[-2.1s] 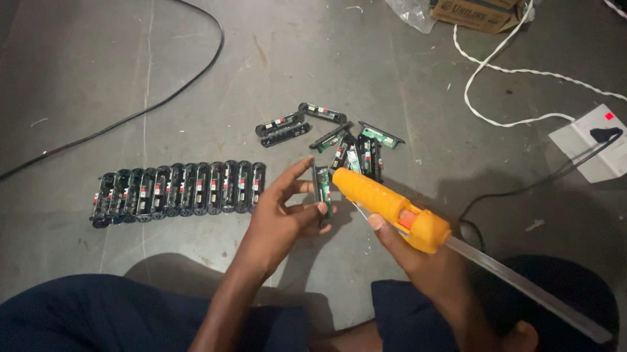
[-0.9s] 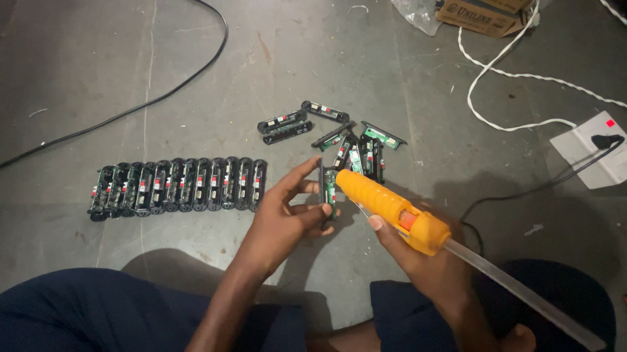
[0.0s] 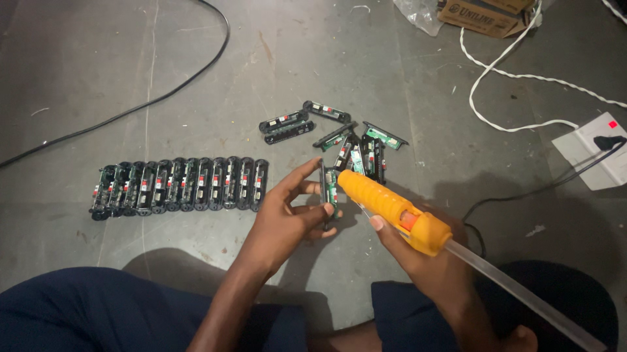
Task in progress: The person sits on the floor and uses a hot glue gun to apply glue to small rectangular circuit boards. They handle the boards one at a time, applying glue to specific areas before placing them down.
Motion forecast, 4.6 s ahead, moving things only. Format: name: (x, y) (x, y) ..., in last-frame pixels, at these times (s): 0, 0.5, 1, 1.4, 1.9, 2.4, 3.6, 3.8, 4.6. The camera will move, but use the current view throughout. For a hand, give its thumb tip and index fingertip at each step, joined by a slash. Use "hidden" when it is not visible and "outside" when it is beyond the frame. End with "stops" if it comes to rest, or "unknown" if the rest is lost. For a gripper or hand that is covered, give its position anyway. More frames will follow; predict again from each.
yellow hot glue gun: (398, 210) (403, 207) (402, 208) (396, 211) (385, 215) (376, 217) (378, 221) stops
green circuit board with black faceplate: (328, 192) (322, 189) (308, 177) (311, 178) (311, 169) (314, 171) (311, 169) (306, 167) (298, 166)
left hand: (329, 209)/(320, 158) (323, 206)/(310, 157) (310, 191)/(290, 139) (311, 196)/(293, 138) (317, 198)/(294, 137) (321, 199)/(299, 139) (315, 182)/(295, 139) (310, 179)/(286, 136) (298, 172)/(286, 138)
right hand: (375, 224)/(386, 214) (380, 222)/(399, 222) (387, 226)/(387, 222) (381, 229)/(382, 225) (367, 234)/(373, 223) (358, 237)/(373, 227) (358, 237)/(375, 229) stops

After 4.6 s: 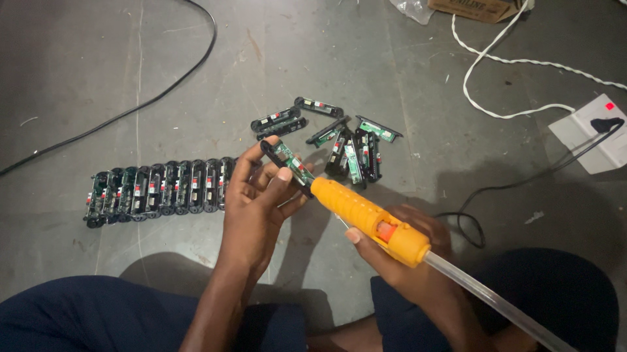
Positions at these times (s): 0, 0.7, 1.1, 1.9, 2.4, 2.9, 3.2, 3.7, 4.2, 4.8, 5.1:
yellow hot glue gun: (370, 220) (371, 217) (384, 206) (400, 203) (394, 204) (385, 214) (381, 216) (375, 218) (376, 218) (375, 218) (395, 208)
green circuit board with black faceplate: (288, 166) (300, 169) (288, 166) (278, 163) (282, 161) (286, 171) (294, 169) (308, 167) (313, 169) (307, 168) (276, 159)
left hand: (287, 172)/(275, 138) (301, 181)/(292, 140) (291, 176)/(275, 139) (272, 170)/(258, 149) (270, 163)/(265, 146) (270, 159)/(281, 151) (282, 167)/(287, 155) (302, 180)/(298, 152) (308, 184)/(304, 154) (298, 177)/(293, 152) (256, 162)/(258, 150)
right hand: (352, 236)/(369, 231) (355, 235)/(365, 225) (369, 227)/(376, 230) (393, 214)/(378, 212) (384, 222)/(374, 221) (375, 232)/(374, 221) (364, 234)/(375, 226) (356, 237)/(376, 232) (356, 233)/(373, 228) (357, 233)/(378, 229) (372, 227)/(386, 216)

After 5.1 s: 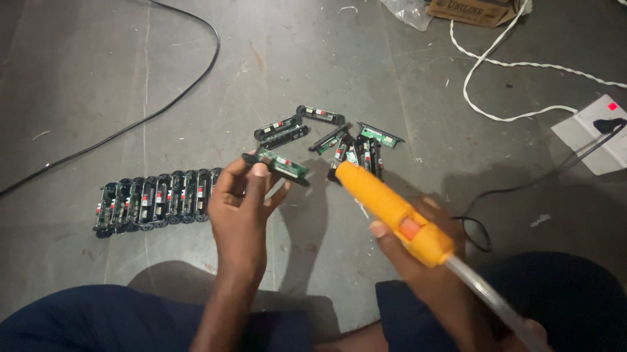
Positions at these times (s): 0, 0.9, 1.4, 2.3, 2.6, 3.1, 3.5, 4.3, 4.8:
yellow hot glue gun: (395, 212) (374, 224) (374, 224) (378, 218) (379, 218) (382, 219) (386, 221) (393, 221) (405, 213)
green circuit board with black faceplate: (277, 166) (288, 169) (288, 168) (289, 169) (290, 169) (291, 170) (282, 170) (315, 194) (310, 198)
left hand: (258, 170)/(260, 158) (271, 171)/(264, 150) (275, 172)/(267, 149) (275, 173)/(267, 148) (276, 172)/(268, 146) (276, 173)/(270, 147) (267, 172)/(260, 147) (298, 184)/(299, 163) (292, 184)/(303, 170)
right hand: (373, 231)/(387, 220) (357, 244)/(375, 235) (355, 243)/(375, 234) (359, 237)/(377, 229) (359, 236)/(378, 224) (362, 236)/(378, 224) (372, 245)/(383, 230) (378, 242)/(385, 227) (388, 231)/(387, 227)

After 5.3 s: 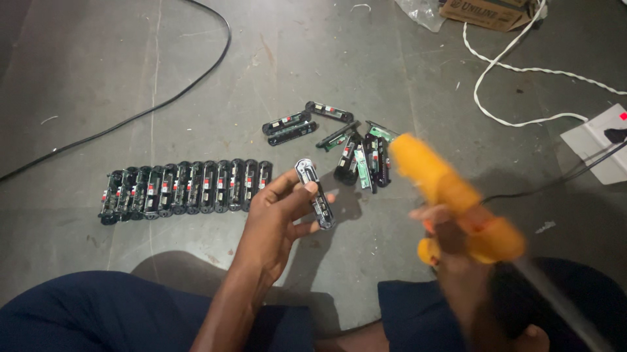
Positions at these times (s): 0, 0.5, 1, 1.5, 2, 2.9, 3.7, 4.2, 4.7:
yellow hot glue gun: (453, 198) (436, 205) (409, 219) (405, 220) (403, 221) (398, 226) (424, 195) (427, 194) (442, 194)
green circuit board with black faceplate: (315, 194) (323, 192) (335, 192) (336, 194) (333, 191) (330, 190) (342, 185) (352, 192) (364, 203)
left hand: (313, 186)/(316, 176) (317, 186)/(313, 154) (327, 190)/(328, 162) (329, 193)/(331, 165) (329, 193)/(325, 163) (326, 193)/(322, 164) (323, 185)/(324, 166) (333, 191)/(335, 180) (323, 189)/(343, 194)
right hand: (455, 215)/(434, 205) (428, 215)/(411, 213) (398, 236)/(394, 236) (393, 237)/(392, 239) (386, 239)/(395, 225) (381, 245)/(393, 238) (387, 212)/(387, 206) (389, 210)/(394, 204) (404, 207)/(410, 200)

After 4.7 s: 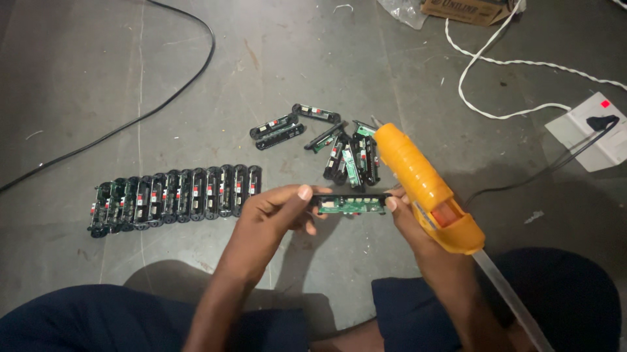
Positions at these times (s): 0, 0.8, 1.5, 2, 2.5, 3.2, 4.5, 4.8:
yellow hot glue gun: (427, 190) (395, 211) (377, 218) (369, 218) (369, 221) (370, 222) (373, 223) (365, 229)
green circuit board with black faceplate: (351, 203) (310, 159) (322, 160) (324, 161) (317, 159) stops
left hand: (307, 192)/(329, 195) (282, 174)/(284, 161) (295, 177)/(296, 163) (299, 178)/(298, 166) (292, 176)/(292, 163) stops
right hand: (391, 205)/(396, 198) (375, 232)/(374, 222) (355, 234)/(363, 223) (348, 238)/(371, 220) (347, 235)/(366, 229) (348, 238)/(366, 234) (350, 238)/(364, 229) (343, 248)/(361, 231)

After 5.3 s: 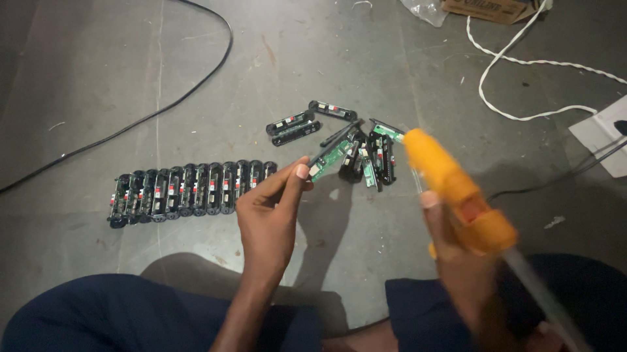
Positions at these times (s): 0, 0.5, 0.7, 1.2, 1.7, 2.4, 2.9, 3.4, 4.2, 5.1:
yellow hot glue gun: (458, 192) (415, 211) (411, 210) (412, 213) (409, 213) (412, 212) (414, 211) (419, 206) (426, 202) (406, 214)
green circuit board with black faceplate: (330, 156) (337, 162) (340, 163) stops
left hand: (304, 172)/(303, 159) (310, 175)/(312, 163) (312, 176)/(314, 165) stops
right hand: (424, 216)/(426, 194) (398, 229)/(402, 224) (394, 232)/(400, 222) (390, 233)/(397, 224) (387, 230)/(392, 218) (389, 227)/(398, 217) (388, 229)/(399, 216) (395, 221)/(405, 210) (400, 217)/(414, 215) (386, 231)/(401, 222)

